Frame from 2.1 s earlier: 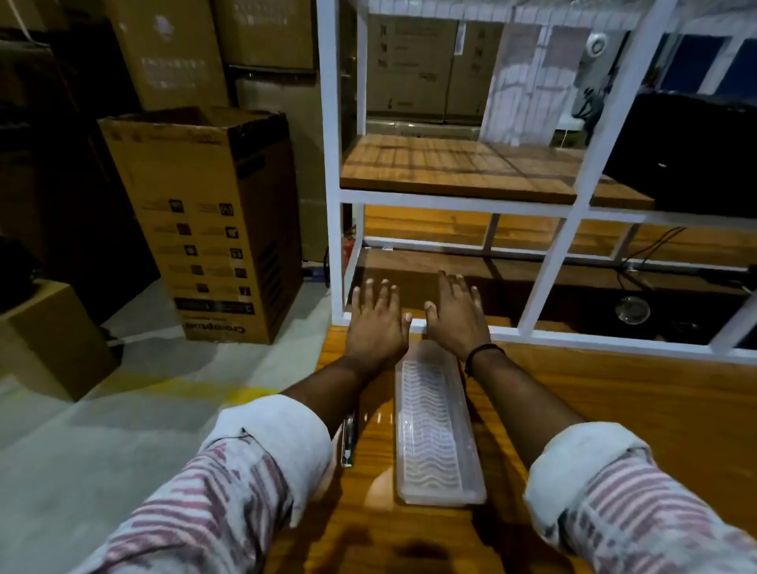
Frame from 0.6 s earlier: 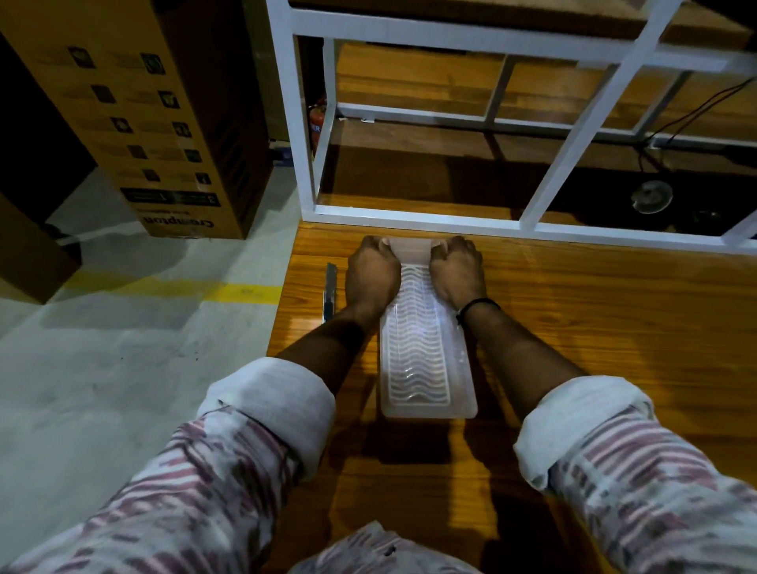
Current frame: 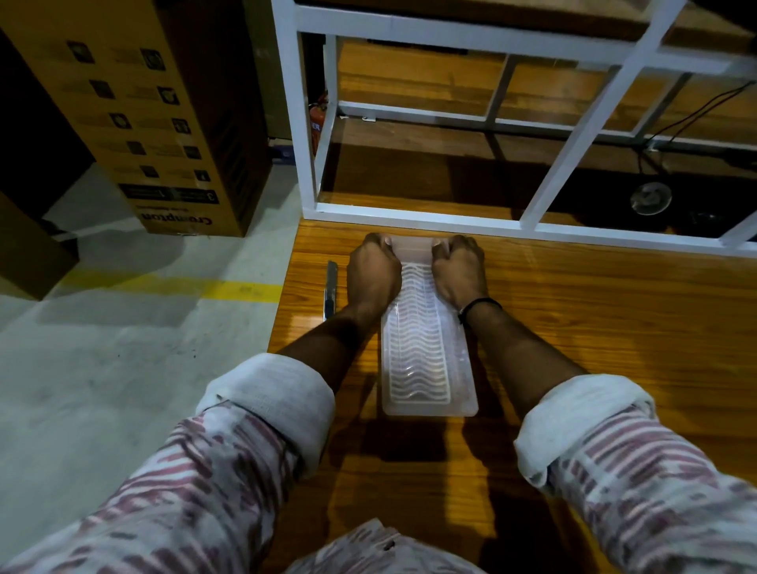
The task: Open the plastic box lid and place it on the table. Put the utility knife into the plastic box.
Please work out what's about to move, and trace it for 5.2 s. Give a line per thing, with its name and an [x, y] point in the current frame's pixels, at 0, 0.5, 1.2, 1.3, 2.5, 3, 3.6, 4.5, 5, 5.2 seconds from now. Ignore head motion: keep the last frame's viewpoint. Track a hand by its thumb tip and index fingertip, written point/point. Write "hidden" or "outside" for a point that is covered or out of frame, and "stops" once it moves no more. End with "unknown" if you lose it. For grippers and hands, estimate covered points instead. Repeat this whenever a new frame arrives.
clear plastic box with white wavy insert: [423, 331] [424, 331] [424, 333] [423, 330] [422, 339] [422, 353] [419, 362] [407, 358] stops
clear plastic lid: [423, 323] [424, 323] [424, 324] [423, 323] [423, 327] [431, 325] [444, 323] [515, 350] stops
metal utility knife: [330, 301] [330, 301] [330, 301] [330, 301] [330, 301] [330, 301] [330, 301] [336, 316] [332, 314] [329, 303]
left hand: [383, 234]/[387, 244] [381, 235]/[387, 246] [390, 235]/[379, 232] [393, 247]/[380, 249] [369, 278]/[398, 286] [382, 282]/[405, 283] [379, 284]/[408, 292] [341, 333]/[324, 332] [339, 331]/[326, 329] [334, 321]/[327, 327]
right hand: [436, 239]/[445, 247] [437, 239]/[445, 246] [436, 234]/[443, 249] [438, 241]/[445, 261] [372, 323]/[437, 277] [379, 311]/[438, 274] [422, 284]/[427, 291] [517, 327]/[524, 309] [489, 318]/[490, 301] [486, 318]/[486, 302]

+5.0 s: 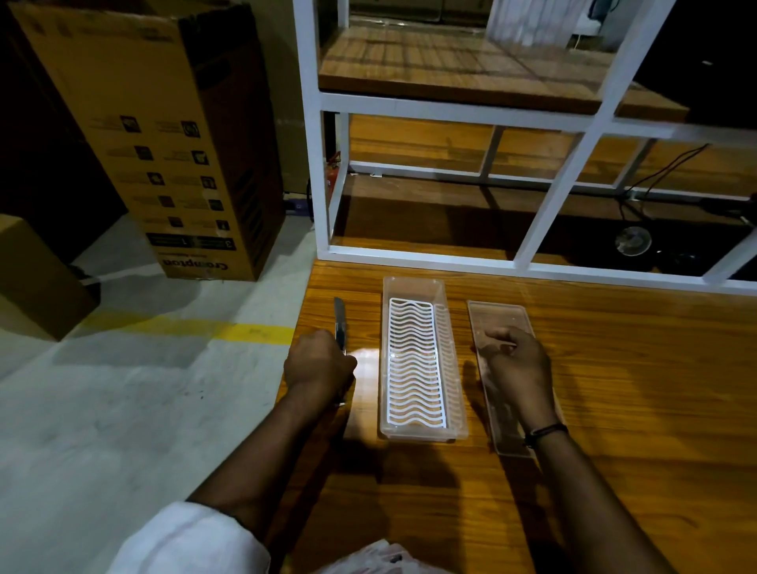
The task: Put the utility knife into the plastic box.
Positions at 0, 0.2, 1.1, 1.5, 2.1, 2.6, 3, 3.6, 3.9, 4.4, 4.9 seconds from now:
metal utility knife: [342, 346] [339, 334] [350, 319] [376, 318] [401, 313] [406, 316] [406, 312] [414, 318] [406, 336] [401, 342] [403, 350]
left hand: [349, 357]/[337, 355] [345, 346]/[338, 352] [345, 327]/[355, 334] [369, 329]/[386, 329] [394, 335]/[405, 331] [413, 386]/[403, 308] [418, 369]/[401, 299] [401, 346]/[386, 311] [374, 349]/[375, 352] stops
right hand: [486, 344]/[487, 329] [483, 344]/[483, 330] [380, 302]/[371, 303] [383, 300]/[365, 302] [403, 301]/[398, 299] [408, 304]/[402, 298] [405, 317]/[399, 302] [408, 335]/[410, 317] [403, 349]/[395, 331] [396, 370]/[399, 353] [468, 340]/[491, 322]

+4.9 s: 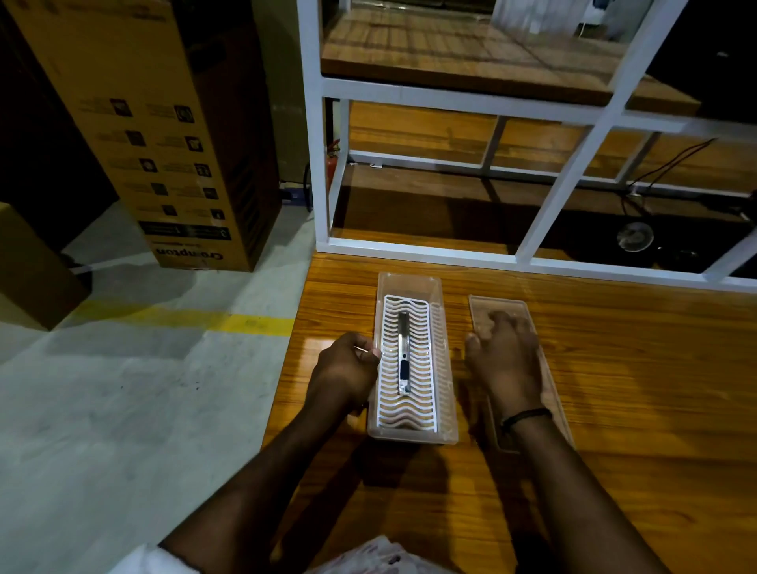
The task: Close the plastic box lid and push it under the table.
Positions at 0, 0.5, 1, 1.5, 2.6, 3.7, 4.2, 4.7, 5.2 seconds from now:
clear plastic lid: [516, 370] [501, 365] [443, 340] [418, 349] [419, 341] stops
left hand: [376, 346]/[375, 351] [377, 345]/[377, 339] [382, 344]/[381, 321] [376, 351]/[378, 328] [394, 393]/[383, 402] [386, 311]/[380, 325] [402, 320]/[396, 276] [403, 290]/[388, 262] [407, 288]/[387, 260]
right hand: [470, 336]/[494, 319] [490, 351]/[513, 337] [413, 319]/[426, 309] [380, 341]/[416, 306] [447, 367]/[461, 401] [444, 310]/[443, 333] [432, 315]/[438, 274] [414, 293]/[427, 270] [415, 292]/[427, 266]

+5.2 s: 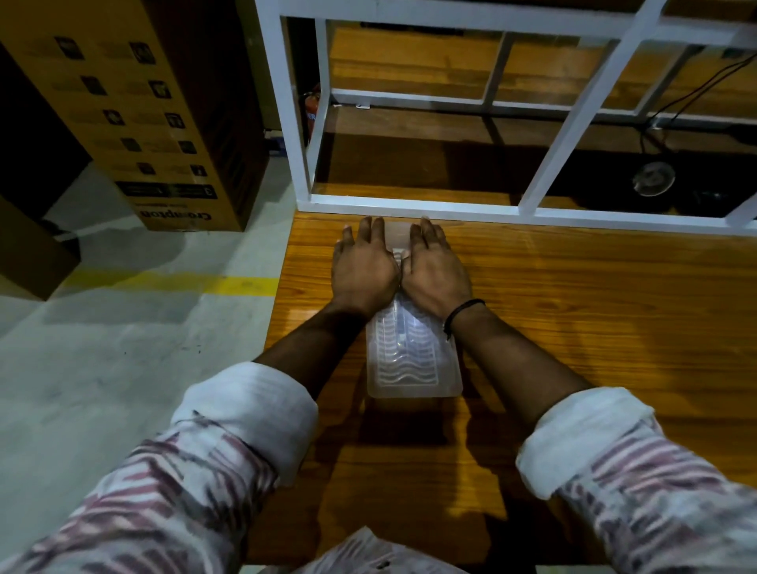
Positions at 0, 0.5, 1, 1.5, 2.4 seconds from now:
left hand: [396, 250]/[373, 219] [396, 253]/[375, 220] [394, 252]/[375, 220] [379, 265]/[376, 261] [393, 323]/[388, 276]
right hand: [405, 254]/[419, 224] [406, 254]/[420, 225] [405, 254]/[418, 226] [421, 272]/[424, 256] [418, 318]/[420, 295]

